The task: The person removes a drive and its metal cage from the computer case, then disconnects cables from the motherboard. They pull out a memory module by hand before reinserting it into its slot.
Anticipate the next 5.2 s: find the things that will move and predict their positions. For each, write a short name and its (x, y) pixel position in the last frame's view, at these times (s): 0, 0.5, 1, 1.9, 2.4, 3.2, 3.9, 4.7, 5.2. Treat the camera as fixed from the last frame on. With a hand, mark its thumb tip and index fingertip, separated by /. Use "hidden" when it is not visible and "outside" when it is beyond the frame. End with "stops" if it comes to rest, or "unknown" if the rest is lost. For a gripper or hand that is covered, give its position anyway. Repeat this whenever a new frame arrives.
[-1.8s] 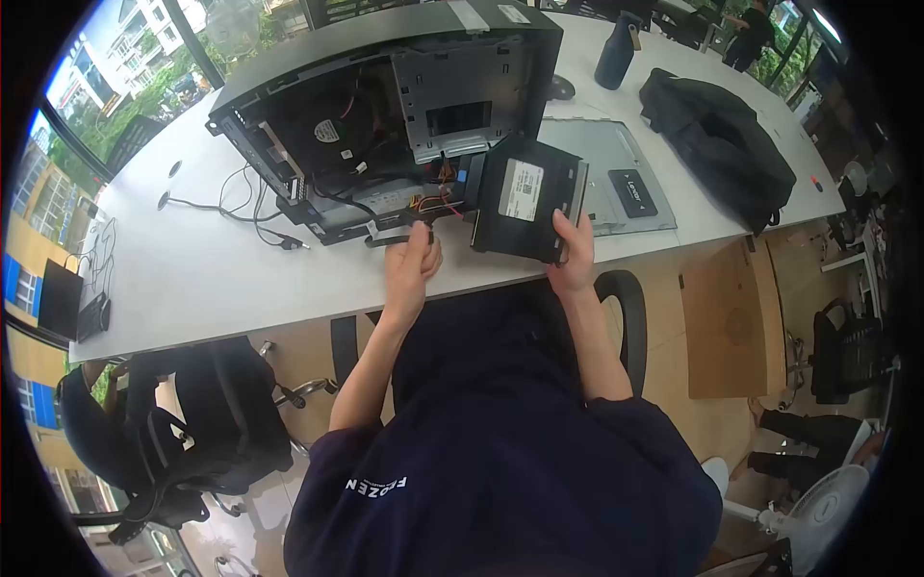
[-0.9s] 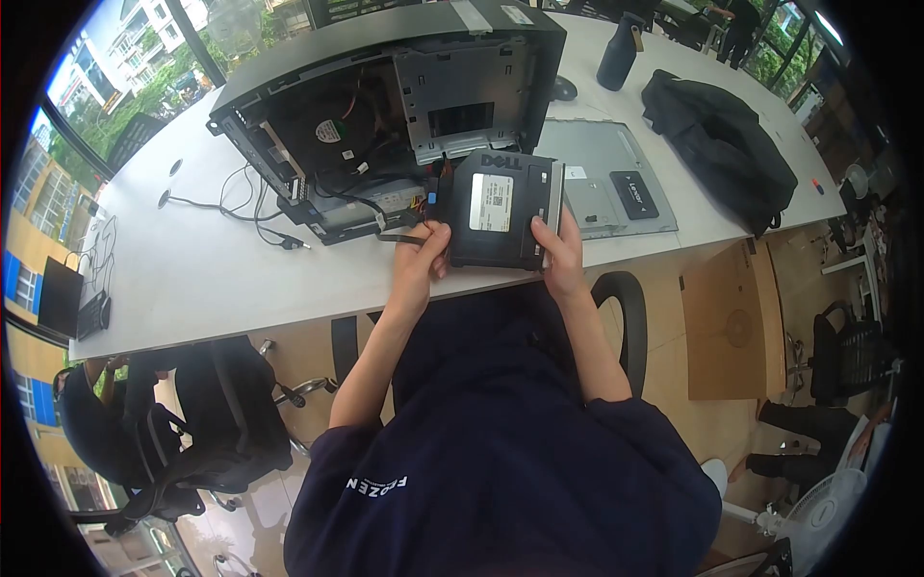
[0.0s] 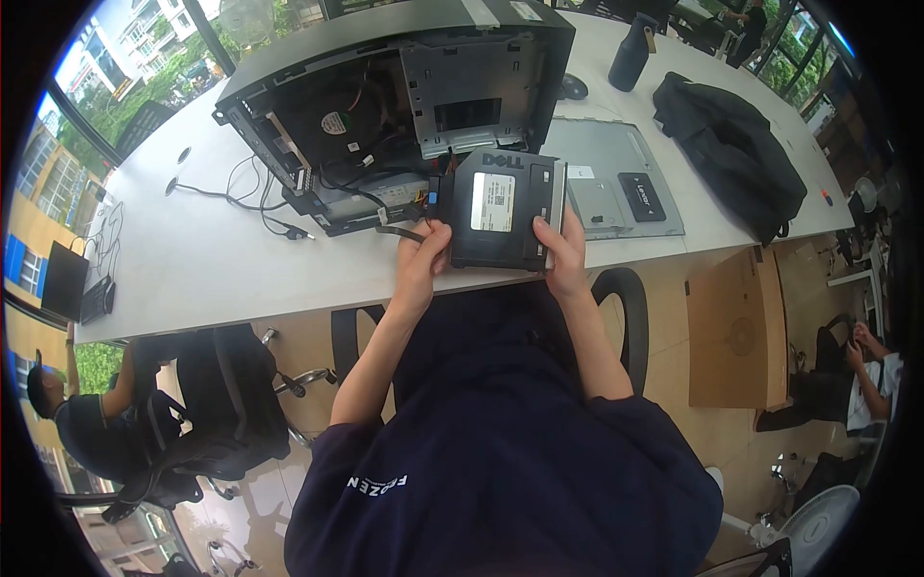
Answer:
black Dell optical drive: (502, 209) (502, 210) (498, 210) (501, 208) (501, 210) (501, 211) (594, 186) (670, 183) (518, 238)
bunch of black and colored drive cables: (404, 221) (405, 220) (403, 219) (402, 222) (401, 222) (407, 219) (413, 220) (436, 220) (419, 213)
left hand: (444, 223)/(441, 242) (444, 224)/(440, 245) (437, 219)/(437, 240) (440, 218)/(444, 234) (437, 217)/(440, 232) (436, 217)/(447, 230) (444, 224)/(451, 236) (474, 237)/(479, 244) (468, 255)/(477, 234)
right hand: (538, 219)/(529, 190) (540, 219)/(530, 191) (535, 221)/(526, 193) (537, 220)/(531, 198) (536, 220)/(530, 195) (538, 225)/(533, 197) (618, 218)/(630, 189) (684, 207)/(687, 196) (565, 252)/(552, 202)

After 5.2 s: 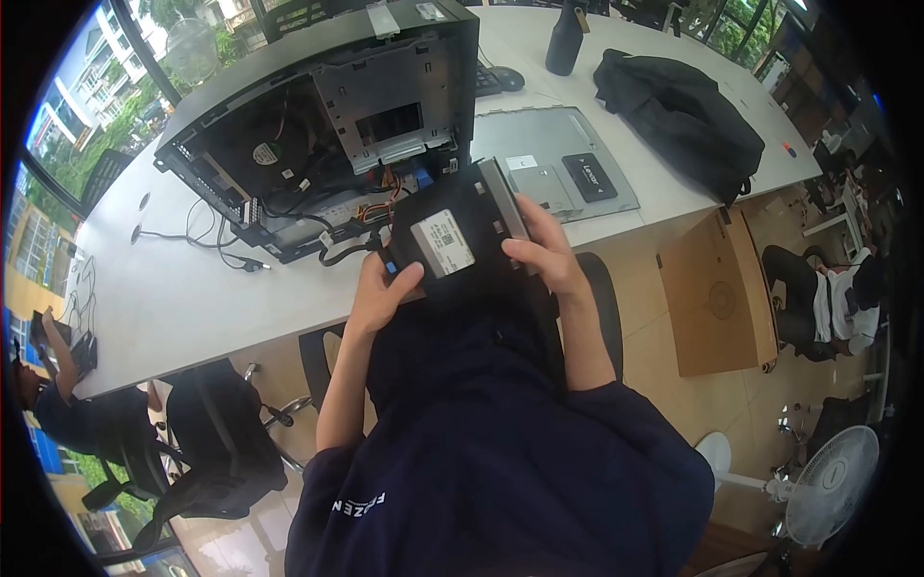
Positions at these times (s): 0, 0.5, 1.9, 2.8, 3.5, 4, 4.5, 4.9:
black Dell optical drive: (455, 238) (436, 232) (603, 163) (597, 165) (591, 149) stops
bunch of black and colored drive cables: (361, 231) (361, 231) (381, 228) (383, 230) (362, 239) stops
left hand: (409, 263)/(420, 240) (387, 243)/(396, 222) (434, 257)/(437, 262) (439, 259)/(438, 264) (286, 283)/(285, 291) (165, 137)/(165, 102) (163, 146)/(200, 125) (164, 154)/(202, 127)
right hand: (505, 245)/(489, 196) (504, 241)/(464, 209) (611, 170)/(632, 168) (602, 176)/(647, 174) (556, 125)/(555, 103) (429, 34)/outside (463, 35)/outside (462, 27)/outside

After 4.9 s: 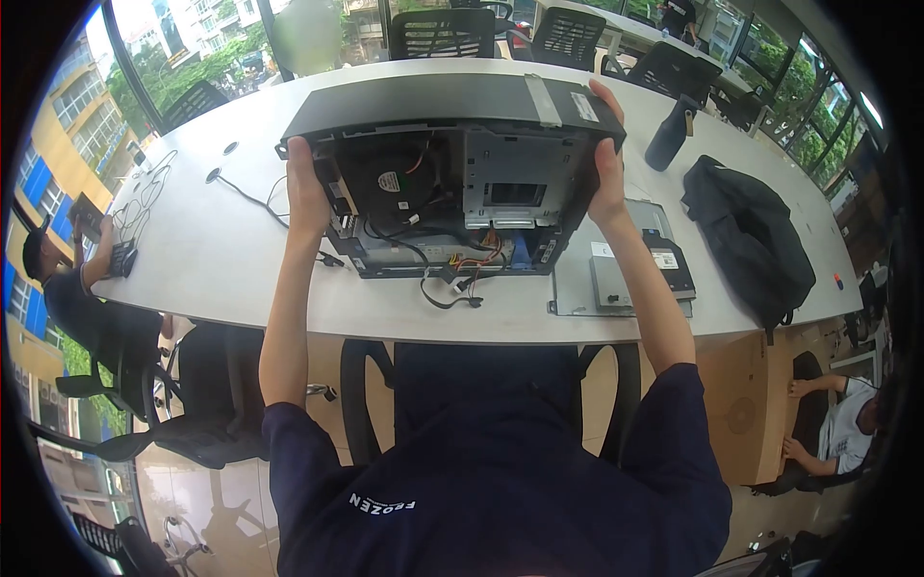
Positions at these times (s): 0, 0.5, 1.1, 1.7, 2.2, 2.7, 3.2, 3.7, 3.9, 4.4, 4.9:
black power cord: (274, 215) (274, 215) (274, 215) (278, 227) (280, 229) (279, 229) (250, 223) (253, 244) stops
left hand: (288, 136)/(329, 122) (300, 111)/(353, 123) (309, 177)/(336, 179) (334, 249)/(343, 235) (329, 248)/(340, 225) (330, 253)/(337, 234) (288, 233)/(293, 236) (283, 204)/(310, 182) (353, 217)/(330, 182) (352, 213)/(328, 178) (353, 214)/(336, 190)
right hand: (608, 137)/(592, 85) (592, 109)/(569, 79) (566, 127)/(568, 86) (627, 141)/(596, 90) (625, 144)/(596, 89) (623, 146)/(593, 91) (625, 151)/(595, 93) (630, 146)/(599, 89) (632, 148)/(604, 94) (628, 149)/(603, 94) (608, 171)/(605, 104)

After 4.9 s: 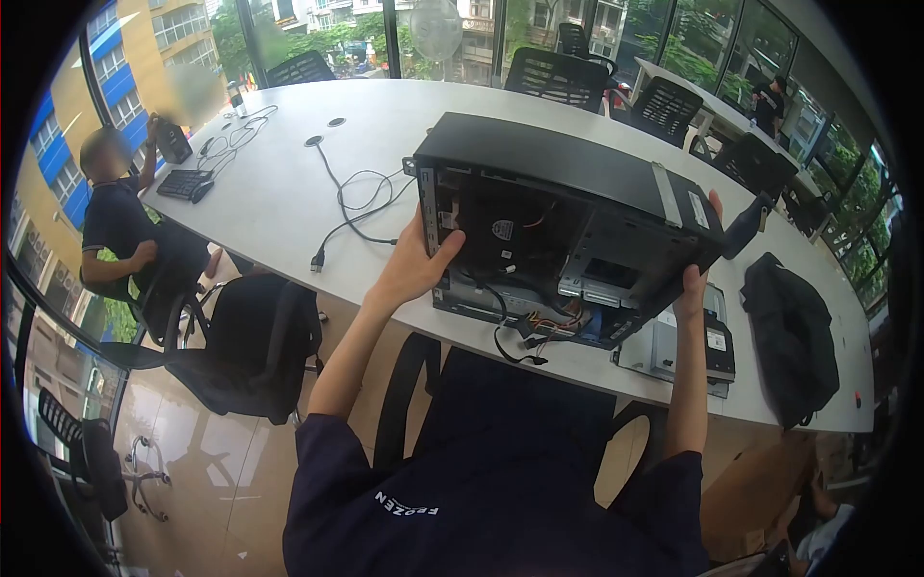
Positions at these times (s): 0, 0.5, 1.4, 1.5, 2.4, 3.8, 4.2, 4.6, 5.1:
open black computer case: (559, 234) (552, 232) (531, 259) (534, 254) (549, 238) (534, 266) (551, 269) stops
left hand: (463, 236)/(449, 207) outside (462, 246)/(405, 193) (456, 236)/(404, 193) (452, 201)/(430, 170) (437, 278)/(420, 252) (427, 282)/(419, 253) (431, 288)/(424, 248) (428, 290)/(421, 252)
right hand: (697, 266)/(705, 202) (706, 254)/(714, 188) (693, 255)/(716, 205) (692, 257)/(712, 208) (662, 217)/(673, 169) (623, 236)/(623, 233) (624, 230)/(624, 227) (626, 230)/(625, 225) (621, 235)/(621, 234)

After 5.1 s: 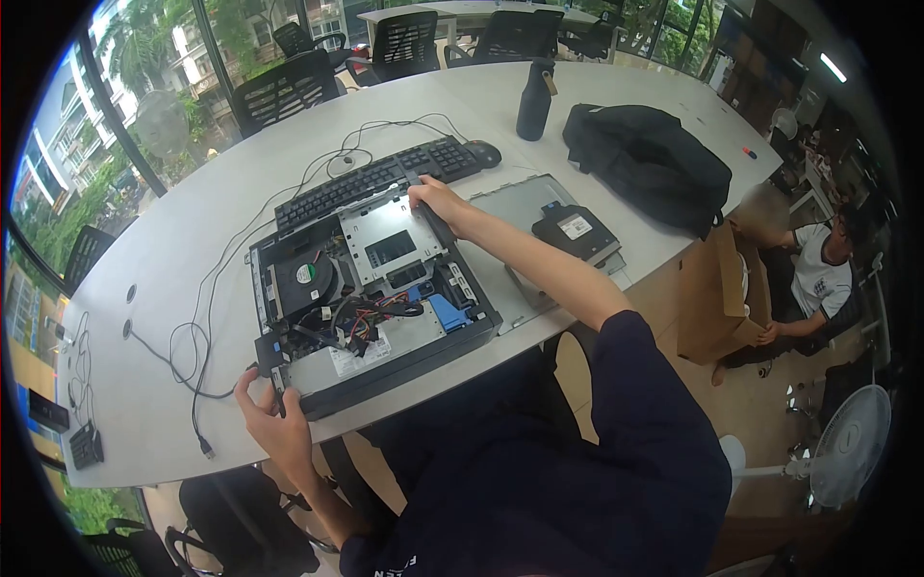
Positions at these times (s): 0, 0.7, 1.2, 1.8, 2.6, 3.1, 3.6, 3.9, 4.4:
metal drive cage: (388, 239) (388, 239) (388, 239) (388, 239) (388, 239) (388, 239) (375, 245) stops
left hand: (286, 396)/(254, 369) (296, 393)/(260, 348) (295, 395)/(259, 349) (285, 395)/(262, 358) stops
right hand: (408, 199)/(410, 196) (403, 201)/(401, 193) (403, 204)/(401, 199) (395, 197)/(402, 185) (370, 264)/(389, 260) (364, 260)/(389, 260) (364, 287)/(387, 272) (363, 285)/(385, 277) (366, 283)/(376, 276)

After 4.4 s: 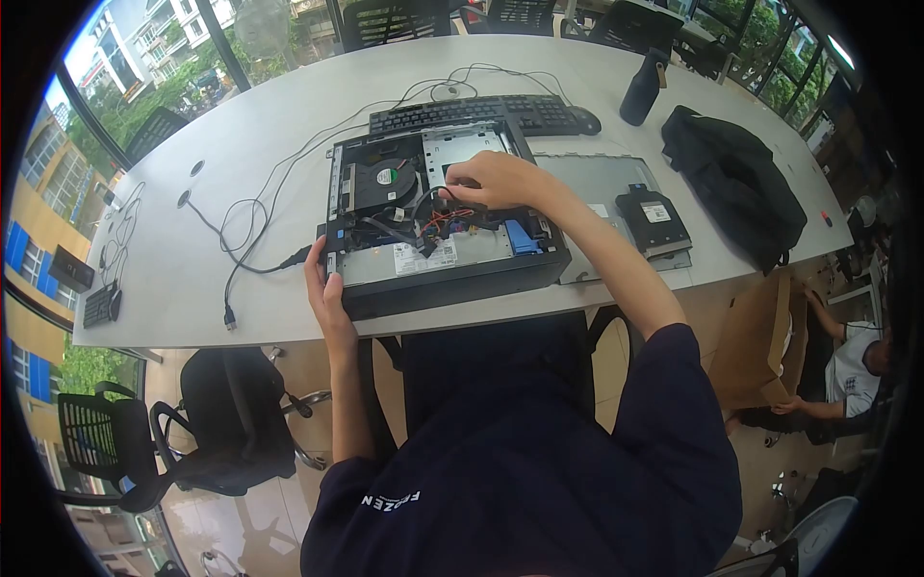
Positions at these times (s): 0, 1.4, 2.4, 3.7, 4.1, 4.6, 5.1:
metal drive cage: (465, 157) (463, 158) (464, 167) (610, 200) stops
bunch of black and colored drive cables: (436, 221) (447, 224) (454, 239) (452, 234) (453, 232) (450, 230) (438, 220)
right hand: (450, 193)/(459, 192) (449, 194)/(452, 182) (438, 148)/(452, 157) (590, 214)/(600, 210) (589, 204)/(593, 198) (482, 229)/(461, 197) (466, 221)/(461, 220)

